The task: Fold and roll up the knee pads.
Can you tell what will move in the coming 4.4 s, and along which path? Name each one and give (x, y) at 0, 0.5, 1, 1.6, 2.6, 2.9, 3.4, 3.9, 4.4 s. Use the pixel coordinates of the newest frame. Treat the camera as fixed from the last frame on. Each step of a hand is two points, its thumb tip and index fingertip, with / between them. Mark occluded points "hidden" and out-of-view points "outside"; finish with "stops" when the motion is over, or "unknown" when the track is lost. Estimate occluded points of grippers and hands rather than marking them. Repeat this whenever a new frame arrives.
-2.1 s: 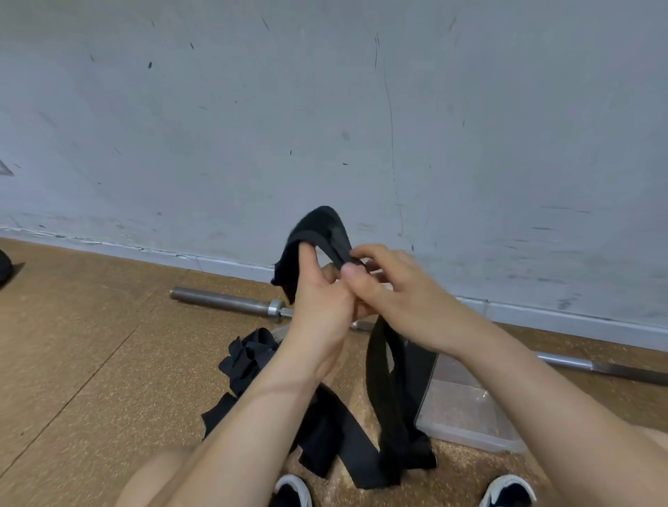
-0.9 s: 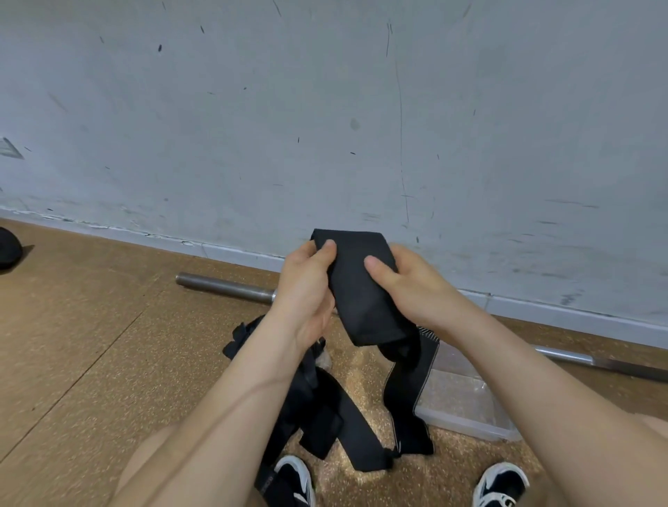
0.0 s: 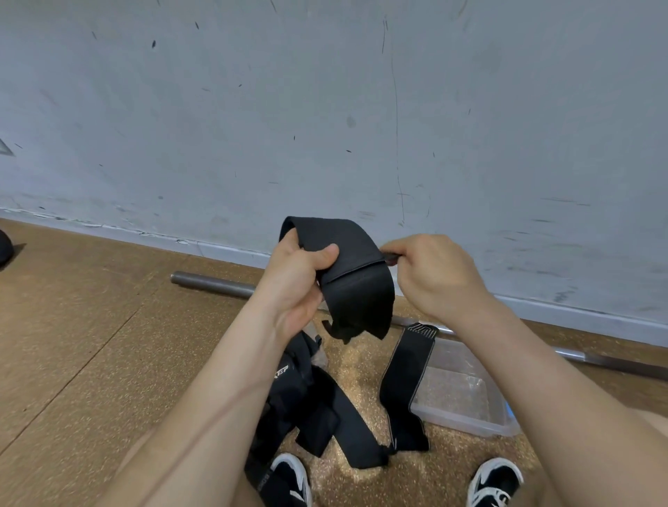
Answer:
black knee wrap with yellow lettering: (350, 270) (346, 274) (363, 286) (352, 267) (369, 283) (345, 271) (352, 277) (353, 272) (351, 263)
left hand: (336, 255)/(334, 229) (331, 256)/(332, 218) (348, 259)/(349, 249) (339, 241)/(336, 224) (323, 330)/(326, 324) (315, 272)/(307, 257) (309, 291)/(315, 301) (326, 289)/(335, 281) (332, 299)/(335, 267)
right hand: (410, 259)/(375, 252) (351, 263)/(358, 252) (367, 256)/(387, 252) (363, 266)/(347, 237) (429, 238)/(436, 199) (343, 267)/(362, 219) (325, 295)/(364, 213) (312, 294)/(369, 214) (347, 280)/(364, 230)

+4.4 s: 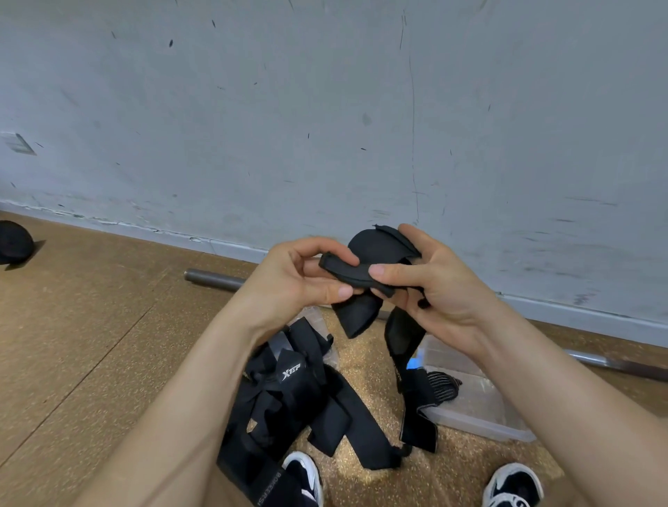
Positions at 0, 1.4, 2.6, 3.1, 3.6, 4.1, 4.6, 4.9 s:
black knee wrap with yellow lettering: (371, 261) (375, 261) (387, 238) (380, 258) (378, 251) (365, 272) (374, 265) (376, 268)
left hand: (352, 297)/(355, 265) (357, 280)/(362, 250) (374, 277)/(365, 275) (379, 273)/(362, 265) (360, 265)/(359, 264) (351, 275)/(343, 261) (368, 280)/(358, 273) (359, 304)/(365, 270)
right hand: (367, 278)/(383, 228) (386, 271)/(384, 227) (372, 264)/(435, 166) (373, 291)/(397, 209) (375, 271)/(419, 203) (361, 274)/(401, 227) (363, 288)/(405, 214) (372, 285)/(398, 218)

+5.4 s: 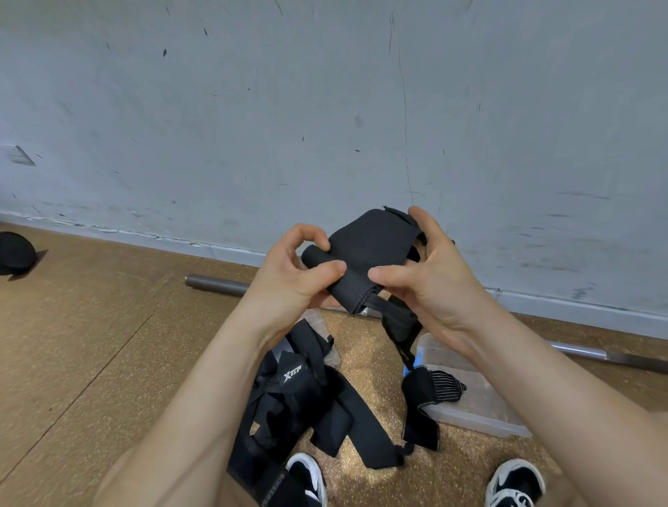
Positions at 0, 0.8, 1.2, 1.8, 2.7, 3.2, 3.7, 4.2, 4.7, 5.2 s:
black knee wrap with yellow lettering: (363, 256) (363, 268) (371, 268) (371, 271) (367, 273) (370, 276) (376, 281) (375, 292) (359, 283) (388, 272)
left hand: (342, 265)/(331, 252) (362, 276)/(343, 271) (368, 268)/(353, 271) (367, 286)/(357, 271) (352, 295)/(356, 260) (360, 250)/(347, 272) (347, 246)/(337, 278) (351, 263)/(352, 272) (344, 259)/(319, 258) (346, 250)/(352, 223)
right hand: (367, 276)/(403, 205) (368, 284)/(390, 215) (357, 291)/(382, 218) (370, 289)/(378, 227) (364, 285)/(368, 227) (366, 269)/(361, 249) (372, 294)/(364, 275) (367, 310)/(358, 293) (366, 290)/(364, 268) (379, 264)/(379, 248)

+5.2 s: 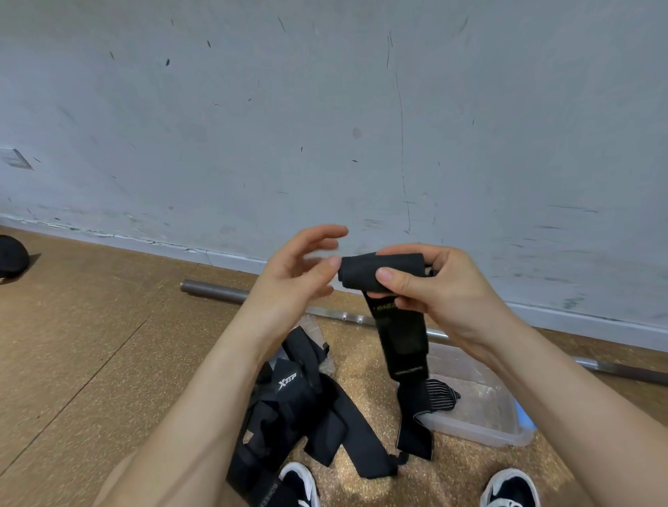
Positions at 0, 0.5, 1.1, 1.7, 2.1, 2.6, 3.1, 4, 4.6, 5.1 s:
black knee wrap with yellow lettering: (384, 280) (371, 278) (388, 296) (403, 319) (394, 338) (410, 311) (379, 279) (387, 291) (374, 282) (381, 284)
left hand: (344, 258)/(350, 232) (363, 282)/(366, 261) (393, 330)/(386, 287) (420, 360)/(425, 265) (386, 296)/(375, 228) (398, 317)/(394, 254) (370, 259)/(359, 242) (361, 273)/(376, 247) (363, 254)/(360, 241) (387, 268)/(371, 232)
right hand: (376, 273)/(375, 256) (380, 275)/(376, 249) (385, 271)/(381, 254) (382, 306)/(370, 289) (404, 347)/(363, 255) (376, 275)/(394, 263) (380, 270)/(370, 277) (390, 239)/(356, 271) (370, 282)/(360, 277) (385, 250)/(370, 251)

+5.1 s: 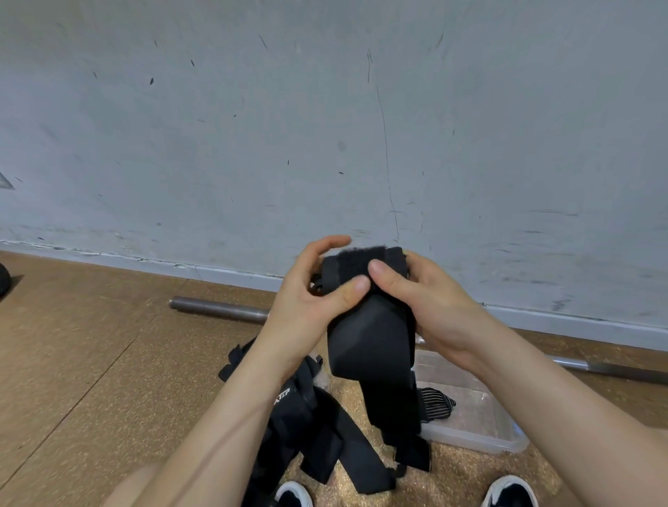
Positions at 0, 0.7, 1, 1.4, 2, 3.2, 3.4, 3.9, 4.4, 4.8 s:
black knee wrap with yellow lettering: (367, 298) (370, 295) (368, 289) (346, 274) (354, 273) (400, 252) (399, 255) (404, 260) (411, 266) (399, 258)
left hand: (372, 281)/(356, 246) (366, 276)/(361, 248) (345, 267)/(347, 250) (311, 250)/(324, 243) (328, 245)/(331, 233) (384, 314)/(378, 271) (392, 314)/(383, 316) (398, 307)/(369, 326) (397, 361)/(407, 351) (359, 362)/(362, 353)
right hand: (370, 263)/(356, 264) (380, 258)/(372, 256) (347, 290)/(368, 228) (355, 284)/(386, 265) (374, 268)/(401, 280) (427, 212)/(389, 219) (415, 217)/(390, 218) (410, 233)/(416, 221) (427, 215)/(433, 203) (416, 215)/(424, 199)

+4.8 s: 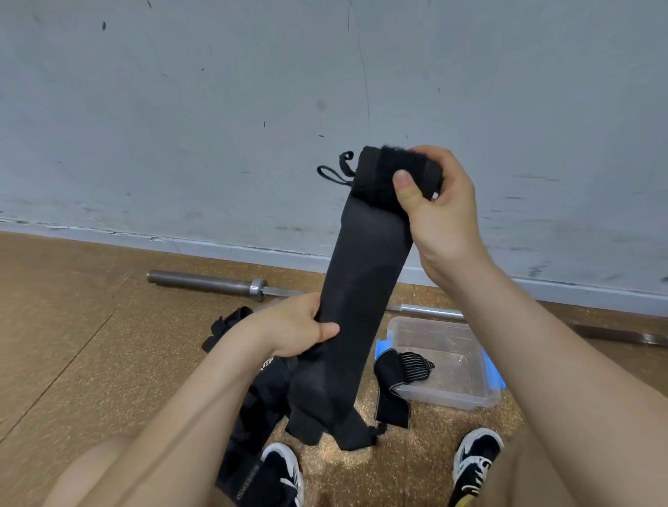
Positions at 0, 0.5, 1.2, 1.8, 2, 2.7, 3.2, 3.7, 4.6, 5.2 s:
black knee wrap with yellow lettering: (378, 220) (365, 219) (341, 244) (344, 249) (340, 253) (356, 267) (368, 258) (361, 253) (359, 253) (363, 230)
left hand: (337, 326)/(341, 318) (355, 237)/(358, 232) (348, 239)/(335, 212) (339, 233)/(331, 198) (333, 236)/(331, 195) (348, 261)/(346, 228) (363, 253)/(354, 213) (351, 247)/(342, 214) (344, 258)/(336, 226) (356, 247)/(338, 227)
right hand: (396, 172)/(404, 155) (366, 199)/(374, 173) (327, 244)/(343, 189) (351, 253)/(337, 251) (343, 225)/(328, 238) (353, 204)/(335, 235) (361, 205)/(342, 230) (357, 226)/(354, 204) (364, 215)/(338, 227) (362, 219)/(372, 177)

